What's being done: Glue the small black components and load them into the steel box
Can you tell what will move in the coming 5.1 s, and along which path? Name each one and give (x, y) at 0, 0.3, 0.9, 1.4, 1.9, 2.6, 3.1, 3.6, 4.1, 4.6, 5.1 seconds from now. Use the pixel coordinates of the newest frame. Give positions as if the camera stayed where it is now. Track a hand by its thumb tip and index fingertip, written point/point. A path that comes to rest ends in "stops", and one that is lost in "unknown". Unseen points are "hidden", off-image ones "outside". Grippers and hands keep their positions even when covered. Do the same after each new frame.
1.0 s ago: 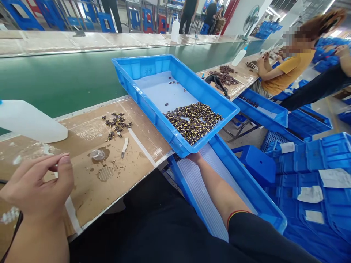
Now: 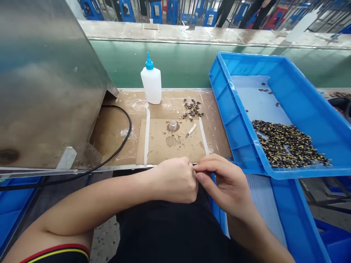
left hand: (192, 183)/(183, 186) (193, 173)/(189, 172) (187, 164)/(183, 166) (186, 178)/(180, 183) (183, 181)/(176, 185) (181, 183)/(175, 188) (181, 185)/(174, 190) (174, 195)/(168, 202) (170, 199)/(166, 207) stops
right hand: (199, 172)/(195, 171) (188, 181)/(181, 167) (185, 180)/(176, 179) (187, 177)/(181, 172) (186, 178)/(178, 179) (186, 185)/(180, 190) (184, 183)/(178, 184) (186, 181)/(179, 182) (186, 180)/(179, 188) stops

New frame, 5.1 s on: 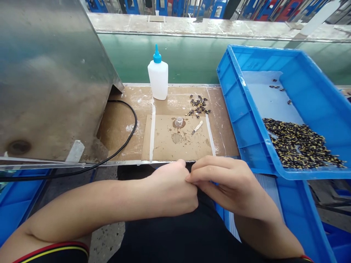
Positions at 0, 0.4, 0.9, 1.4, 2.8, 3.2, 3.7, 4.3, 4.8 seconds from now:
left hand: (177, 195)/(172, 203) (177, 196)/(173, 205) (175, 196)/(170, 205) (177, 194)/(172, 202) (182, 187)/(176, 196) (179, 187)/(175, 196) (179, 189)/(175, 200) (180, 190)/(175, 198) (175, 194)/(174, 201)
right hand: (198, 178)/(188, 185) (199, 180)/(191, 191) (196, 178)/(186, 183) (197, 179)/(188, 185) (194, 182)/(187, 182) (195, 183)/(186, 183) (196, 182)/(189, 187) (194, 183)/(186, 183) (194, 179)/(185, 178)

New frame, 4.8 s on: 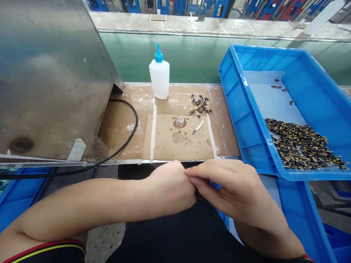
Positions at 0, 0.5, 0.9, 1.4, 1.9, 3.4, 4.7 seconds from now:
left hand: (175, 193)/(174, 200) (176, 194)/(176, 203) (175, 195)/(175, 203) (173, 199)/(169, 208) (170, 199)/(168, 210) (175, 197)/(168, 207) (168, 165)/(165, 173)
right hand: (195, 178)/(187, 178) (194, 179)/(198, 191) (193, 175)/(198, 187) (191, 175)/(195, 184) (192, 179)/(195, 186) (197, 180)/(192, 182) (205, 138)/(201, 138)

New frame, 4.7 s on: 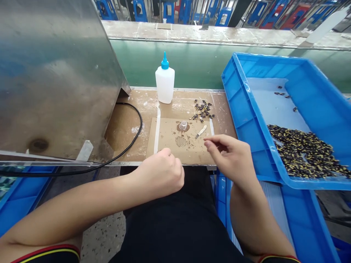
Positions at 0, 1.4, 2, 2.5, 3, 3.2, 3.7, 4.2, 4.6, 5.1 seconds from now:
left hand: (172, 168)/(168, 176) (181, 184)/(172, 193) (180, 183)/(172, 194) (183, 184)/(174, 195) (182, 185)/(172, 197) (176, 194)/(170, 206) (184, 236)/(174, 235) (184, 232)/(174, 231) (186, 232)/(176, 231) (186, 234)/(177, 232)
right hand: (208, 142)/(205, 143) (188, 180)/(179, 178) (196, 183)/(186, 184) (195, 185)/(189, 189) (195, 182)/(189, 185) (194, 182)/(184, 186) (192, 201)/(194, 203) (191, 200)/(189, 199) (193, 199)/(192, 199) (196, 193)/(190, 192)

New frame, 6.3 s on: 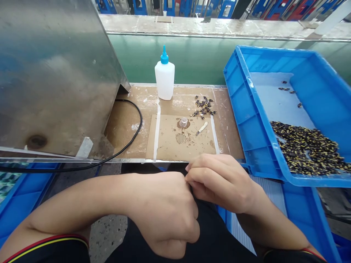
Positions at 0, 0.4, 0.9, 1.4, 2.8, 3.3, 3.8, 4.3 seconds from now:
tiny white glue applicator: hidden hidden hidden hidden hidden (193, 192) (213, 141) (211, 144)
left hand: (180, 242)/(170, 233) (181, 235)/(170, 229) (180, 244)/(168, 238) (176, 251)/(167, 241) (177, 250)/(167, 242) (180, 243)/(169, 236) (185, 187)/(174, 193) (152, 156)/(154, 157)
right hand: (192, 183)/(191, 184) (195, 183)/(192, 185) (193, 191)/(190, 197) (195, 190)/(197, 197) (195, 197)/(194, 194) (199, 191)/(198, 194) (215, 140)/(218, 147) (213, 148)/(210, 145)

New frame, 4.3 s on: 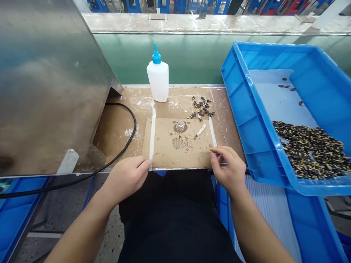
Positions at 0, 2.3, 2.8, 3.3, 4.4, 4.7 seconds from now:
tiny white glue applicator: (210, 150) (189, 100) (194, 105) (184, 107) (173, 117) (173, 118)
left hand: (147, 166)/(150, 166) (12, 157)/(19, 155) unknown
right hand: (213, 154)/(209, 151) (187, 109)/(190, 103) (189, 112)/(193, 106) (184, 107)/(186, 110) (174, 118)/(176, 119) (174, 118)/(175, 118)

